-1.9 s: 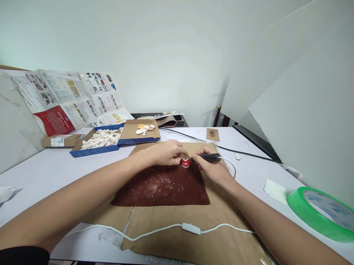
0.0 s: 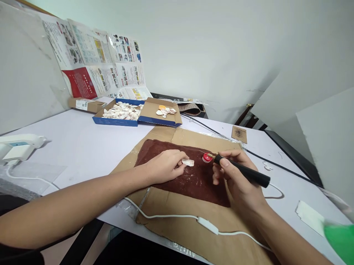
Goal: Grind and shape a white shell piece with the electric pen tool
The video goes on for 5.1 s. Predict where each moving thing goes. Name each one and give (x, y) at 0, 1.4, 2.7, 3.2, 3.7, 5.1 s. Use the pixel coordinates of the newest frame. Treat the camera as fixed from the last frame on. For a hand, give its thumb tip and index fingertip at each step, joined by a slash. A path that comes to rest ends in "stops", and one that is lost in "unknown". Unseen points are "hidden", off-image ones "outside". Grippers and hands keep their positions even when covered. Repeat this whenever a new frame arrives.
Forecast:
black electric pen tool: (241, 170) (225, 167) (218, 177) (214, 176) (213, 185) (217, 184)
white shell piece: (188, 163) (183, 164) (187, 171) stops
left hand: (182, 166)/(188, 163) (173, 168)/(181, 164) (179, 174)/(186, 173) (181, 176)/(184, 173) stops
right hand: (220, 158)/(221, 157) (204, 162)/(202, 163) (197, 174)/(204, 173) (196, 171)/(202, 173) (191, 178)/(199, 180) (195, 175)/(207, 180)

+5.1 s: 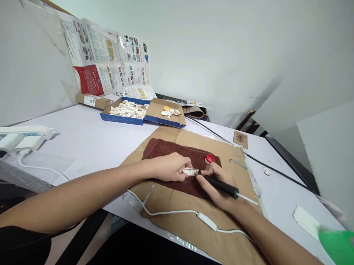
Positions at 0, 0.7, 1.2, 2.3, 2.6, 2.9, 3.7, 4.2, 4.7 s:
black electric pen tool: (218, 185) (206, 200) (215, 193) (221, 176) (219, 177) (218, 179) (216, 185) (209, 197) (204, 200)
left hand: (181, 176)/(189, 173) (182, 175)/(189, 175) (182, 175)/(187, 175) (180, 174)/(192, 174) (181, 175)/(189, 177) (182, 175)/(186, 178) (185, 177)/(185, 176) (184, 178)/(180, 178) (186, 179)/(182, 177)
right hand: (198, 175)/(209, 181) (192, 184)/(197, 193) (198, 182)/(206, 189) (202, 171)/(207, 175) (200, 172)/(206, 176) (197, 173)/(203, 177) (196, 177)/(203, 182) (193, 185)/(200, 190) (191, 184)/(195, 194)

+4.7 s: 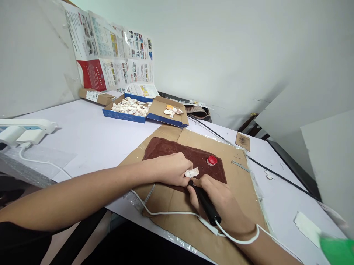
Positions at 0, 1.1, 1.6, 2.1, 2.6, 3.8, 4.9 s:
black electric pen tool: (206, 202) (210, 202) stops
left hand: (188, 179)/(183, 177) (183, 178)/(201, 166) (187, 179)/(200, 165) (189, 180)/(196, 167) (187, 180)/(198, 166) (187, 179)/(202, 164) (183, 173)/(209, 167)

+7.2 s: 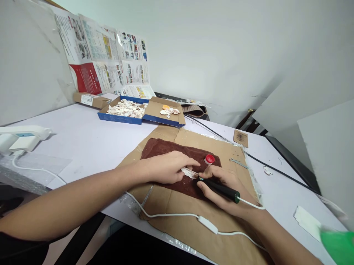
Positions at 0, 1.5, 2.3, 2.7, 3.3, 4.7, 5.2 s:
black electric pen tool: (218, 188) (248, 169) (272, 163) (254, 159) (246, 159) (245, 164) (244, 164)
white shell piece: (190, 174) (209, 153) (216, 153) (221, 155) (221, 158) (214, 154) (215, 154)
left hand: (181, 172)/(199, 167) (203, 155)/(212, 150) (212, 160)/(219, 146) (219, 162)/(224, 153) (227, 157)/(221, 156) (217, 154)/(216, 151) (219, 156)/(219, 152)
right hand: (200, 180)/(208, 187) (225, 156)/(226, 162) (262, 143)/(251, 144) (234, 150)/(239, 142) (230, 154)/(230, 144) (229, 153)/(232, 161) (228, 152)/(232, 161)

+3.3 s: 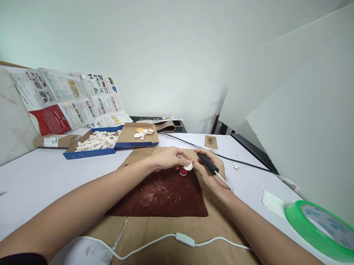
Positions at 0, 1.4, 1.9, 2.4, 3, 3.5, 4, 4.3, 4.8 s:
black electric pen tool: (207, 162) (207, 167) (206, 167) (207, 167) (208, 167) (208, 168) (212, 169) (198, 177) (191, 184)
white shell piece: (189, 166) (186, 163) (185, 163) (185, 164) (186, 164) (186, 164) (177, 166) (166, 184) (161, 188)
left hand: (192, 165)/(190, 164) (187, 163)/(187, 160) (188, 164)/(189, 161) (187, 164)/(190, 160) (188, 164)/(190, 161) (188, 164)/(190, 160) (179, 167)/(180, 161) (166, 185)/(170, 180) (153, 190)/(166, 181)
right hand: (194, 161)/(193, 152) (192, 160)/(198, 166) (191, 160)/(197, 167) (191, 160)/(197, 166) (192, 160)/(198, 167) (191, 161)/(198, 169) (196, 162)/(201, 166) (182, 176)/(183, 178) (173, 188)/(177, 182)

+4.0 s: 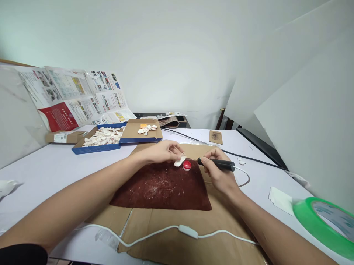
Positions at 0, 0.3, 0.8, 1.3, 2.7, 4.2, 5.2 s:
black electric pen tool: (216, 163) (202, 171) (195, 177) (188, 183) (182, 200) (182, 201) (185, 198)
white shell piece: (180, 160) (170, 178) (165, 182) (165, 178) (165, 180) stops
left hand: (182, 161)/(183, 155) (169, 179)/(174, 174) (157, 184)/(169, 175) (156, 182)/(168, 173) (156, 186)/(167, 178) (165, 188)/(167, 179) (156, 181)/(171, 181)
right hand: (199, 156)/(205, 160) (185, 170)/(187, 172) (176, 181)/(180, 175) (171, 182)/(176, 182) (169, 193)/(172, 196) (169, 194)/(175, 198) (170, 192)/(179, 195)

